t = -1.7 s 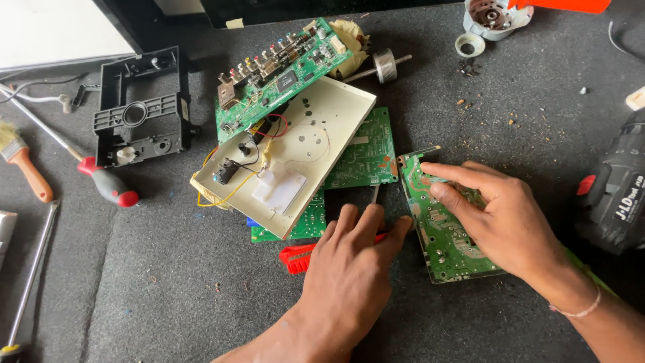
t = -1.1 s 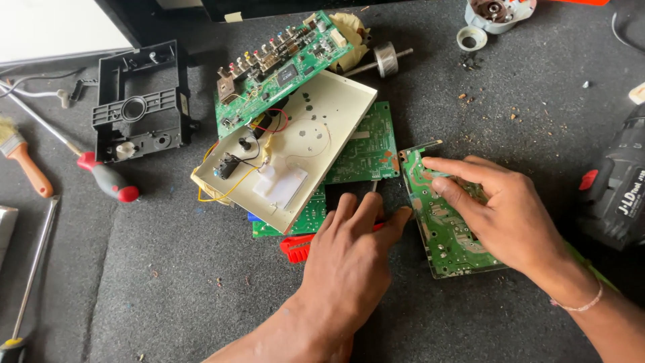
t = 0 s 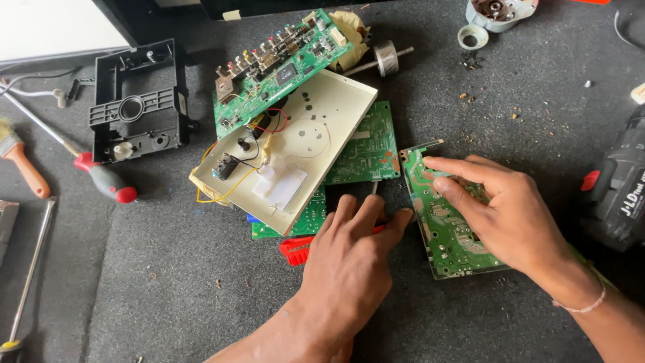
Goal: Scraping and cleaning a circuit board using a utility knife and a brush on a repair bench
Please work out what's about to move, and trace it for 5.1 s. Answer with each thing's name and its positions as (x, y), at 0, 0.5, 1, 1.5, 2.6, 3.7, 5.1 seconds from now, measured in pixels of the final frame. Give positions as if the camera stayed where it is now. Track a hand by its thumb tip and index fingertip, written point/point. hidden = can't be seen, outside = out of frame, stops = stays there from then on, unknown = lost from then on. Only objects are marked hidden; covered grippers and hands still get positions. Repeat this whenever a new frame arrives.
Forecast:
red utility knife: (344, 240) (343, 239) (344, 238) (344, 240) (344, 244) (346, 237) (339, 225)
left hand: (382, 249)/(411, 211) (382, 250)/(406, 206) (383, 248)/(406, 204) (382, 250)/(408, 209) (384, 254)/(409, 212) (387, 243)/(408, 204) (367, 225)/(396, 185)

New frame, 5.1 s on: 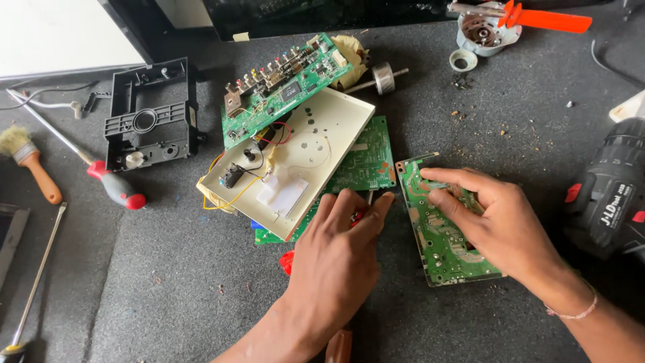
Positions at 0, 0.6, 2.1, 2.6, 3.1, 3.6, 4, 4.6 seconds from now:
green circuit board with rectangular cutout: (445, 220) (450, 219) (491, 169) (488, 169) (533, 140) (545, 137) (540, 142) (520, 153)
red utility knife: (338, 232) (336, 233) (352, 256) (356, 267) stops
green and white toothbrush: (565, 267) (565, 267) (565, 267) (565, 267) (565, 267) (565, 267) (576, 268) (470, 242)
left hand: (365, 232)/(391, 195) (375, 229)/(387, 202) (406, 262)/(411, 235) (297, 181)/(300, 163) (380, 239)/(386, 209) (542, 323)/(557, 294) (577, 308)/(565, 307) (451, 263)/(461, 261)
right hand: (431, 196)/(421, 174) (435, 197)/(425, 172) (495, 167)/(500, 141) (497, 163)/(504, 140) (561, 155)/(581, 132) (564, 140)/(586, 119) (564, 144)/(576, 123) (537, 152)/(544, 131)

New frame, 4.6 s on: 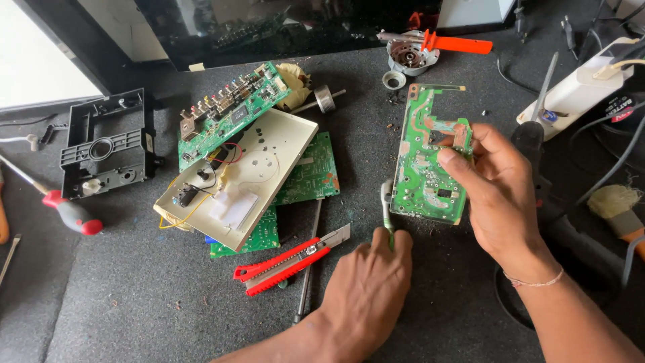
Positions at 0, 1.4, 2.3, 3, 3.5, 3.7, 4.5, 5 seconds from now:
green circuit board with rectangular cutout: (432, 156) (399, 184) (392, 192) stops
green and white toothbrush: (390, 234) (329, 195) (323, 198) (318, 202) (317, 200) (318, 206) (321, 208) (324, 218)
left hand: (391, 258)/(400, 256) (323, 215)/(334, 188) (328, 221)/(343, 191) (315, 222)/(339, 188) (325, 214)/(334, 188) (328, 215)/(336, 201) (324, 225)/(336, 197) (323, 236)/(338, 199)
right hand: (444, 155)/(448, 137) (404, 171)/(399, 159) (395, 176)/(394, 163) (394, 179)/(397, 161) (381, 189)/(395, 165) (382, 189)/(395, 164) (385, 186)/(396, 165) (392, 182)/(395, 165)

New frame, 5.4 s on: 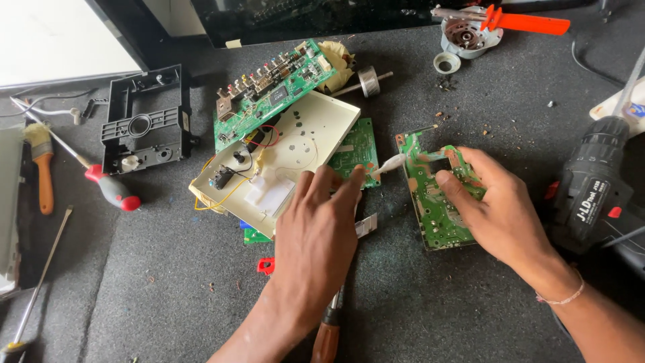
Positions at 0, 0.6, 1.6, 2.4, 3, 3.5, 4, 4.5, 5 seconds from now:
green circuit board with rectangular cutout: (439, 190) (450, 181) (447, 181) (442, 188) (447, 187) stops
red utility knife: (270, 265) (270, 265) (311, 268) (364, 239) (370, 238) (369, 244) (370, 244) (370, 246) (371, 250)
green and white toothbrush: (358, 183) (349, 206) stops
left hand: (345, 204)/(360, 167) (401, 263)/(365, 228) (343, 240)/(349, 231) (407, 248)/(422, 208) (404, 241)/(426, 204) (408, 252)/(424, 207) (409, 252)/(425, 205) (410, 253)/(423, 203) (413, 254)/(426, 209)
right hand: (441, 178)/(443, 155) (454, 168)/(454, 149) (452, 169)/(452, 155) (444, 180)/(443, 154) (443, 180)/(450, 151) (446, 180)/(454, 154) stops

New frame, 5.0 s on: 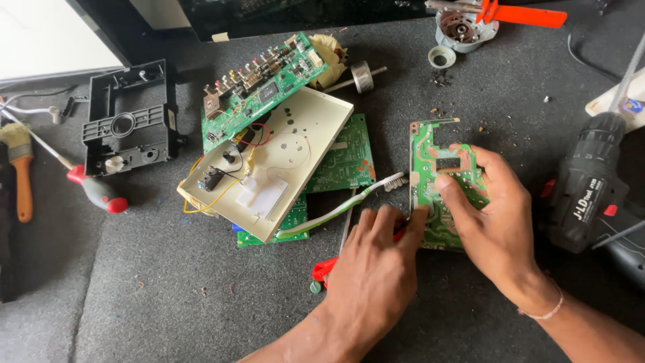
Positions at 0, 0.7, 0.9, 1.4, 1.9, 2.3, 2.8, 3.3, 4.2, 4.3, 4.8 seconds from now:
green circuit board with rectangular cutout: (444, 187) (445, 185) (446, 185) (444, 185) (436, 185) (436, 186) (432, 189) stops
red utility knife: (367, 250) (364, 246) (364, 246) (366, 248) (344, 225) (345, 232) stops
left hand: (409, 252)/(422, 206) (405, 246)/(417, 201) (403, 245)/(417, 200) (405, 250)/(419, 202) (383, 215)/(390, 180) (392, 223)/(399, 191) (390, 227)/(402, 190) (385, 232)/(399, 189) (385, 232)/(399, 188) (382, 226)/(397, 184) (383, 231)/(399, 188)
right hand: (443, 178)/(454, 150) (443, 178)/(455, 150) (444, 177)/(456, 151) (444, 177)/(456, 150) (434, 179)/(436, 150) (435, 178)/(438, 150) (425, 188)/(434, 151) stops

